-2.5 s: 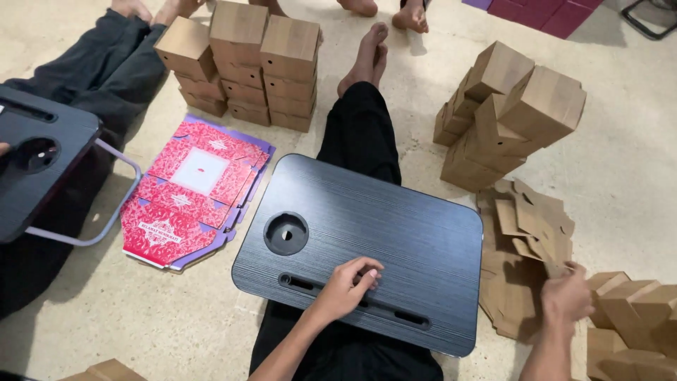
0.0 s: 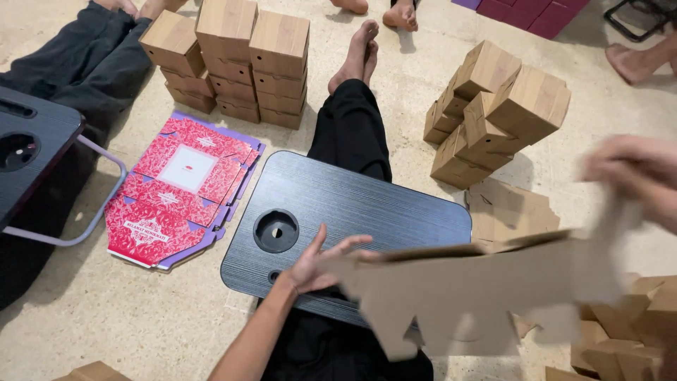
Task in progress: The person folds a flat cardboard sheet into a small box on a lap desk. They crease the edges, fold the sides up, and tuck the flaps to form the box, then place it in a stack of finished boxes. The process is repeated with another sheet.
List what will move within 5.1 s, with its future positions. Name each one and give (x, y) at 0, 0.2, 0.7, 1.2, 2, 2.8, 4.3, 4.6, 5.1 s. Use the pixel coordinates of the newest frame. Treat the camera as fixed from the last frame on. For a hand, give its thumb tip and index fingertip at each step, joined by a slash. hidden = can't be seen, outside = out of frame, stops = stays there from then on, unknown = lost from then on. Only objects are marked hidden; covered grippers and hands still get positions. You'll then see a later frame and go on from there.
flat brown die-cut cardboard sheet: (476, 291) (410, 300) (386, 261) (381, 256) (365, 256) (366, 289) (366, 290) (362, 289) (360, 290)
flat brown die-cut cardboard sheet: hidden hidden hidden hidden (582, 251) (510, 284) (507, 290) stops
left hand: (319, 224)/(368, 239) (326, 223)/(376, 254) (337, 222)/(351, 227) (339, 238)/(350, 225) (323, 238)/(325, 225) (326, 280)/(315, 253) (377, 213)/(365, 179) (377, 215)/(366, 187) (367, 210)/(368, 190)
right hand: (566, 173)/(547, 184) (455, 182)/(448, 187) (345, 251)/(350, 220) (352, 249)/(360, 237) (650, 244)/(635, 226) (484, 261)/(482, 252) (414, 219)/(419, 205) (407, 224)/(408, 197) (371, 220)/(368, 188)

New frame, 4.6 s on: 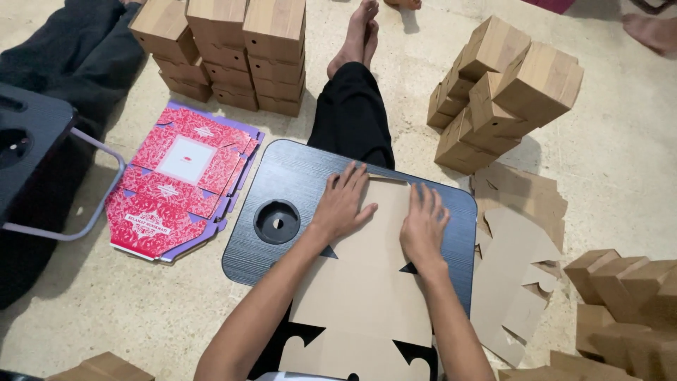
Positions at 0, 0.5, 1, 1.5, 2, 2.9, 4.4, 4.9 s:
left hand: (380, 206)/(368, 177) (369, 201)/(370, 180) (369, 203)/(371, 178) (378, 205)/(379, 181) (376, 207)/(380, 183) (378, 215)/(388, 195) (383, 217)/(391, 205) (384, 216)/(388, 205)
right hand: (411, 215)/(412, 186) (374, 211)/(370, 178) (382, 212)/(384, 180) (394, 199)/(399, 183) (379, 194)/(382, 181) (413, 202)/(418, 187) (393, 219)/(405, 199) (393, 208)/(397, 191)

